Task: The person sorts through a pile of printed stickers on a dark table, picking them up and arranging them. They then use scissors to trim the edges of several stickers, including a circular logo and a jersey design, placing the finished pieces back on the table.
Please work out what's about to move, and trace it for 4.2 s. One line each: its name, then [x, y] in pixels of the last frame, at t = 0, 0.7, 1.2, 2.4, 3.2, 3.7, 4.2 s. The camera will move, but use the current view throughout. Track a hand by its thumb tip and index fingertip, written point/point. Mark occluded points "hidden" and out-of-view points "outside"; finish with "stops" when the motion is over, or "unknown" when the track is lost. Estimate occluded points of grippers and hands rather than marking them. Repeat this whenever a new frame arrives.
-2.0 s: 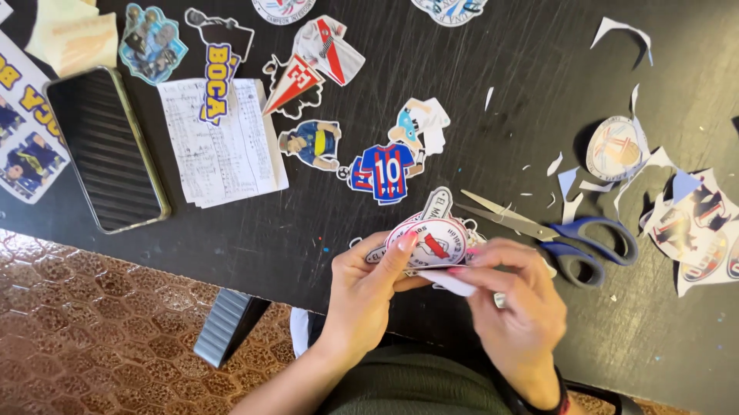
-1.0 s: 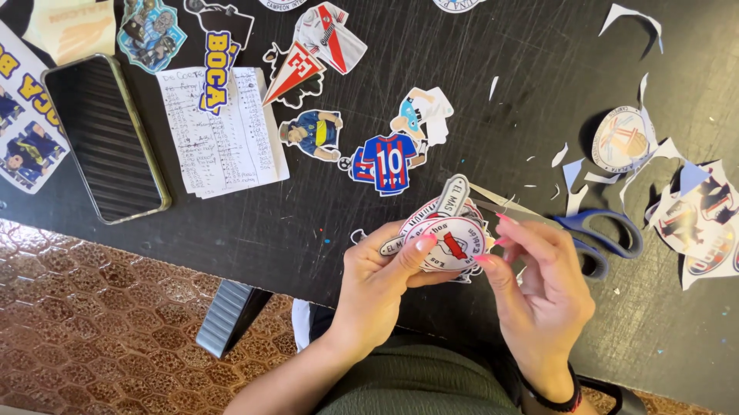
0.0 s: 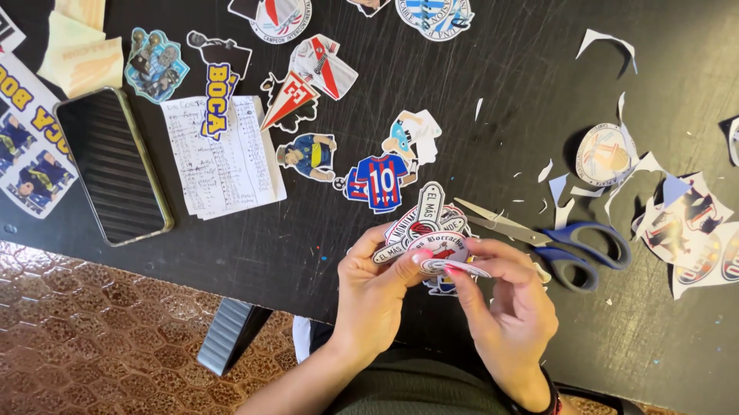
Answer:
stack of assorted football stickers: [421, 235] [420, 237] [387, 221] [447, 239] [451, 229] [411, 199] [449, 234]
round red and white Tablón sticker: [455, 267] [446, 279] [495, 281] [468, 264] stops
cross-shaped El Más Grande sticker: [423, 228] [425, 233] [387, 215] [450, 240] [465, 233] [457, 263] hidden
El Monumental stadium sticker: hidden hidden hidden hidden [455, 219] [411, 199] [452, 229]
left hand: [423, 255]/[414, 227] [406, 244]/[415, 234] [368, 236]/[374, 225] [442, 241]/[450, 232] [439, 233]/[445, 222] [395, 213]/[388, 193] [433, 243]/[427, 219]
right hand: [458, 276]/[479, 268] [465, 274]/[461, 273] [517, 283]/[523, 285] [464, 250]/[488, 196] [492, 234]/[509, 228] [481, 257]/[485, 226] [469, 234]/[490, 219]

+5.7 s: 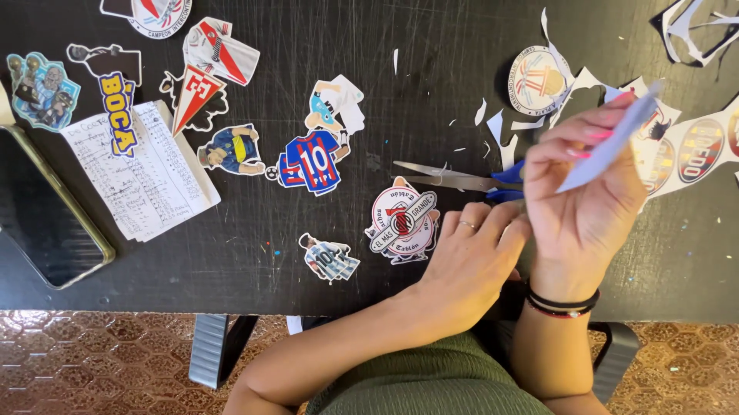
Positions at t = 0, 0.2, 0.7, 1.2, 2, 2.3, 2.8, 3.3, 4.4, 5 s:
stack of assorted football stickers: [612, 141] [659, 143] [671, 145] [430, 208] [390, 184] [398, 184] [396, 186] [390, 191] [367, 187] [380, 197]
cross-shaped El Más Grande sticker: [403, 222] [403, 222] [424, 221] hidden hidden hidden hidden hidden hidden hidden
El Monumental stadium sticker: hidden hidden hidden [424, 215] [392, 207] [394, 217] [395, 204] [393, 200] [404, 217] [403, 239]
black rectangular sticker: hidden hidden hidden hidden [385, 182] [392, 188] [389, 174] [380, 177] [363, 189] [391, 210]
left hand: [503, 262]/[518, 227] [492, 262]/[529, 223] [441, 257]/[427, 274] [356, 222]/[407, 194] [368, 192]/[380, 197] [371, 194]/[384, 195] [356, 185]/[396, 176] [353, 189]/[386, 180] [334, 188]/[350, 178] [337, 189]/[374, 176]
right hand: [619, 147]/[626, 98] [651, 152]/[667, 100] [660, 163]/[675, 104] [456, 192]/[463, 169] [429, 208]/[447, 202] [429, 208]/[434, 195] [408, 221]/[426, 172] [420, 218]/[437, 202] [424, 208]/[431, 172] [426, 211]/[424, 208]

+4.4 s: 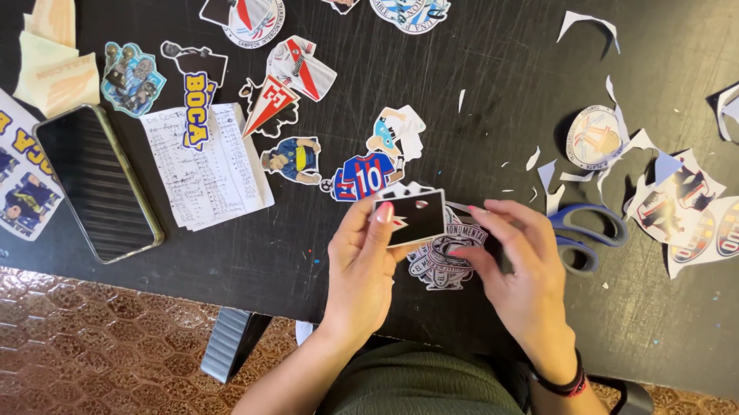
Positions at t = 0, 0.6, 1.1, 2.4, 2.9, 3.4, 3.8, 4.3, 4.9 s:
stack of assorted football stickers: [409, 214] [423, 227] [437, 238] [444, 239] stops
El Monumental stadium sticker: [448, 251] [446, 273] [446, 273] hidden hidden hidden hidden hidden hidden
black rectangular sticker: [410, 218] [437, 243] [435, 266] hidden hidden hidden hidden hidden hidden
striped number 10 player sticker: [348, 264] [348, 264] [348, 264] [348, 264] [348, 264] [348, 264] [369, 276] [363, 256] [364, 253]
player lifting trophy sticker: [522, 292] [522, 292] [522, 292] [522, 292] [522, 292] [522, 292] [511, 296] [491, 288] [497, 283]
round Campeón Intercontinental sticker: [254, 18] [254, 18] [254, 18] [254, 18] [254, 18] [254, 18] [254, 18] [254, 18] outside
left hand: [384, 213]/[399, 205] [391, 216]/[427, 209] [420, 233]/[444, 220] [376, 274]/[363, 250] unknown
right hand: [464, 244]/[478, 212] [469, 248]/[467, 245] [472, 251]/[465, 250] [459, 250]/[473, 216] [547, 219]/[544, 211] [601, 182]/[608, 148] [540, 295]/[515, 261] [528, 277]/[519, 251] [576, 163]/[592, 89]

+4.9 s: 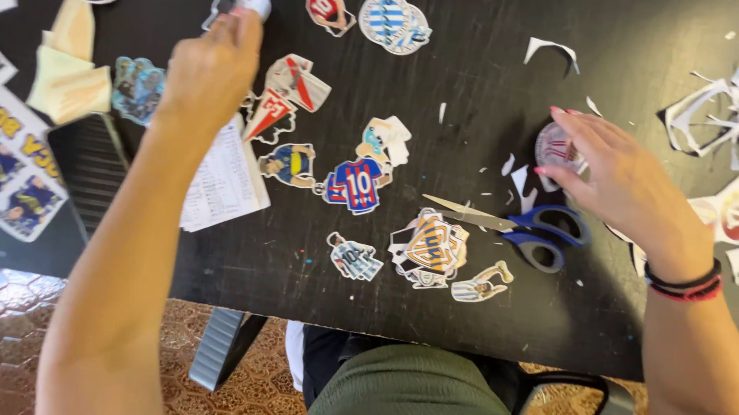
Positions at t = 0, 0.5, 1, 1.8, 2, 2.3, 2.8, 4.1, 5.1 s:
round Estudiantes logo sticker: [560, 150] [557, 145] [584, 90] [450, 252] [429, 242] stops
round Campeón Intercontinental sticker: [248, 7] [218, 26] [377, 176] hidden hidden hidden hidden hidden hidden
white jersey sticker with red sash: [298, 82] [298, 82] [298, 82] [298, 82] [298, 82] [298, 82] [292, 82] [431, 253] [421, 255]
small red-sash jersey sticker: [231, 34] [231, 34] [231, 34] [231, 34] [231, 34] [242, 28] [179, 79] hidden hidden
red pennant sticker: [269, 113] [269, 113] [269, 113] [269, 113] [269, 113] [269, 113] [269, 113] [269, 113] [228, 40]
left hand: [238, 40]/[237, 13] [188, 18]/[178, 7] [344, 214]/[357, 183] [363, 249]/[355, 257] [235, 86]/[215, 76] [249, 36]/[220, 16] [182, 99]/[154, 74] [255, 174]/[201, 160] [228, 51]/[184, 22]
right hand: [544, 174]/[554, 109] [545, 170]/[536, 133] [617, 71]/[620, 63] [473, 244]/[471, 216] [452, 243]/[456, 221] [493, 240]/[495, 219] [318, 115]/[253, 53] [440, 249]/[435, 228] [487, 205]/[485, 190]

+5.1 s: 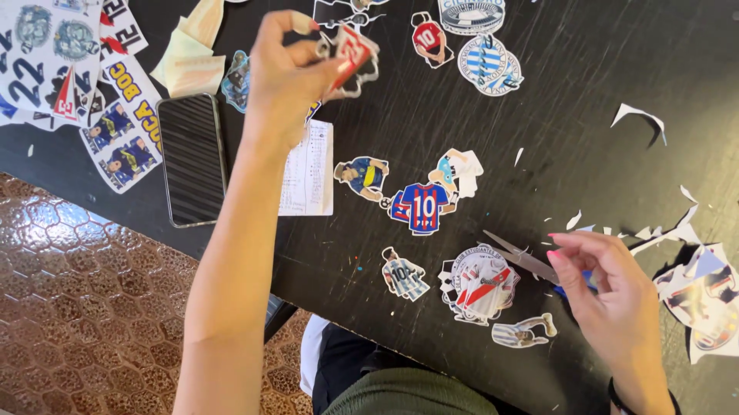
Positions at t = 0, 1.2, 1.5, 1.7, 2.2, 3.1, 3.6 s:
red pennant sticker: [349, 58] [366, 87] [370, 93] stops
black silhouette sticker: [339, 14] [402, 59] [459, 159] [523, 261] [510, 278] [540, 283] [550, 279]
left hand: [346, 67]/[317, 36] [401, 85]/[385, 57] [450, 189]/[437, 152] [501, 272]/[493, 231] [489, 278]/[479, 254] [283, 70]/[280, 32] [334, 80]/[292, 28]
right hand: [556, 258]/[555, 242] [564, 252]/[561, 237] [561, 253]/[556, 235] [525, 272]/[533, 239] [521, 272]/[524, 268] [557, 277]/[559, 271] [564, 275]/[567, 267]

